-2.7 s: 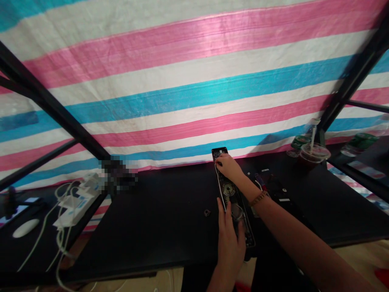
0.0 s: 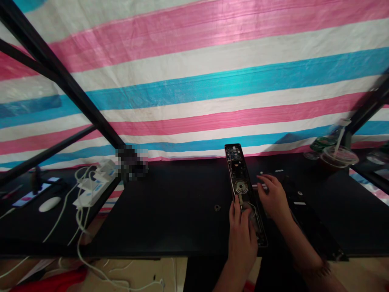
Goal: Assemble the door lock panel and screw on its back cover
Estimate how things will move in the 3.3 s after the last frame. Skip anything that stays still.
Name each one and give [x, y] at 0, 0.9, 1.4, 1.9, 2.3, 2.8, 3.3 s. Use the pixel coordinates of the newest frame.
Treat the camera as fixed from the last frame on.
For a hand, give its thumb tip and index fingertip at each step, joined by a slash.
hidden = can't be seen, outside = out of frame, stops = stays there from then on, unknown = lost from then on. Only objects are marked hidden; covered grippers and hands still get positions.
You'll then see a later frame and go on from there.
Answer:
small metal ring: [217, 208] [217, 208] [217, 208] [217, 208] [220, 201] [231, 194] [243, 187]
brass metal plate: hidden [269, 207] [274, 201] [264, 207] [262, 209] [263, 209] [265, 207]
left hand: [246, 223]/[253, 210] [247, 222]/[248, 207] [246, 220]/[242, 205] [215, 206]/[214, 200] [220, 202]/[222, 198] [241, 187]/[244, 183] [241, 191]/[243, 181]
right hand: [258, 184]/[255, 178] [273, 205]/[270, 199] [277, 200]/[273, 193] [266, 205]/[262, 199] [265, 207]/[260, 201] [265, 207]/[261, 201] [267, 204]/[263, 198]

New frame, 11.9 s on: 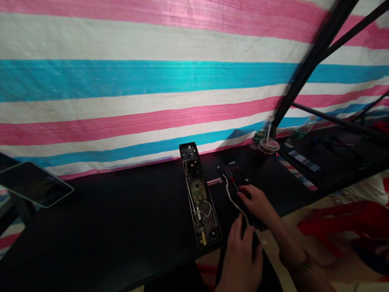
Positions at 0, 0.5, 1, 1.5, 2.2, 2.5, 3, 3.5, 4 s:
left hand: [252, 249]/[256, 232] [248, 227]/[248, 213] [200, 210]/[193, 197] [199, 213]/[190, 201] [201, 215]/[191, 203] [202, 217]/[192, 203] [205, 218]/[196, 203] [207, 219]/[196, 203] [203, 219]/[200, 206]
right hand: [239, 192]/[237, 190] [218, 169]/[217, 169] [202, 156]/[199, 155] [195, 161]/[194, 163] [195, 162]/[196, 163] [196, 161]/[196, 163] [196, 161]/[195, 162] [196, 160]/[196, 162] [206, 173]/[207, 163]

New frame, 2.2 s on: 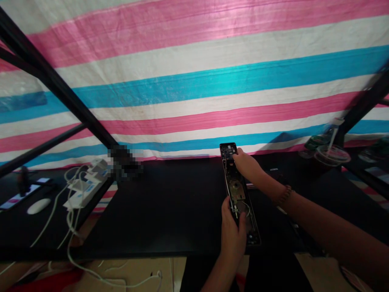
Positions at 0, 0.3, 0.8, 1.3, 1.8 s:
left hand: [239, 212]/[229, 198] [240, 214]/[230, 198] [243, 216]/[233, 200] [244, 217]/[234, 200] [243, 216]/[238, 203]
right hand: [235, 161]/[235, 162] [235, 160]/[235, 161] [236, 160]/[234, 161] [235, 158]/[235, 160] [246, 172]/[246, 163]

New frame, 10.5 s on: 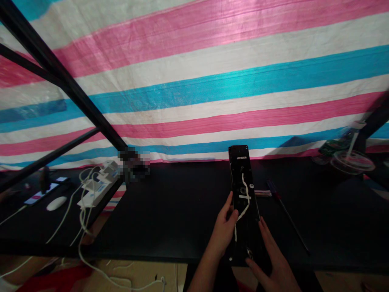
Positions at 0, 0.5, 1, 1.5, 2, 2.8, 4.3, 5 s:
white connector cable: [245, 211] [249, 212] [252, 213] stops
screwdriver with red and blue handle: [283, 205] [283, 205] [283, 205] [283, 205] [284, 203] [328, 233] [302, 232] [320, 230]
small screw: hidden hidden hidden hidden hidden hidden [238, 227] [250, 237]
left hand: [238, 209]/[230, 193] [241, 209]/[233, 194] [239, 210]/[231, 194] [225, 213]/[223, 200] [197, 198]/[199, 194] [199, 198]/[200, 197] [238, 224]/[232, 234] [244, 239]/[250, 241]
right hand: [250, 254]/[260, 223] [254, 217]/[252, 205] [255, 214]/[250, 205] [268, 216]/[266, 204] [283, 205]/[288, 213] [317, 240]/[312, 232] [293, 229]/[284, 227] [307, 229]/[301, 229]

